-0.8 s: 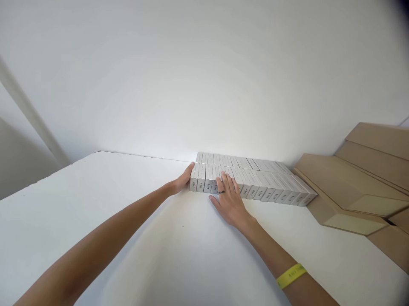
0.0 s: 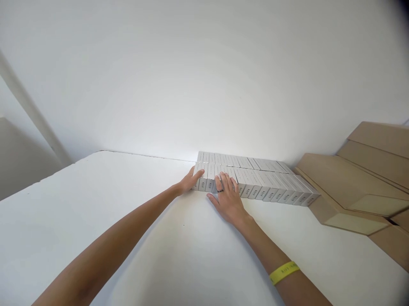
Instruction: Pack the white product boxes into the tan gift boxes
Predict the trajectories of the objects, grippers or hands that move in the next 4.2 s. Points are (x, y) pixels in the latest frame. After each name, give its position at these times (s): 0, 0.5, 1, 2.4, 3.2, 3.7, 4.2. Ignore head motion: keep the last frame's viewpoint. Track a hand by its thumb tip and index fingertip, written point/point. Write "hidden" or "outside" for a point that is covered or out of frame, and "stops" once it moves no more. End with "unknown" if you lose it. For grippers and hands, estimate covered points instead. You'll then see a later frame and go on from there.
stack of white product boxes: (209, 178) (208, 178) (208, 178) (205, 175) (206, 175) (202, 184) (179, 215)
left hand: (205, 168)/(205, 165) (202, 169)/(190, 165) (217, 189)/(200, 174) (215, 186)/(196, 168) (217, 182)/(193, 169) (207, 194)/(187, 176) (193, 216)/(191, 195)
right hand: (209, 193)/(215, 177) (215, 197)/(218, 180) (224, 199)/(231, 187) (227, 200)/(230, 191) stops

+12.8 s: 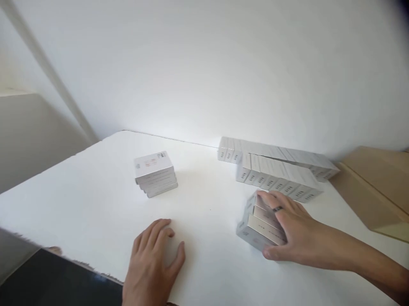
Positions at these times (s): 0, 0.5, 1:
stack of white product boxes: (262, 224) (242, 208) (191, 163)
right hand: (265, 251)/(259, 193) (235, 213)/(242, 171) (191, 149)/(194, 159)

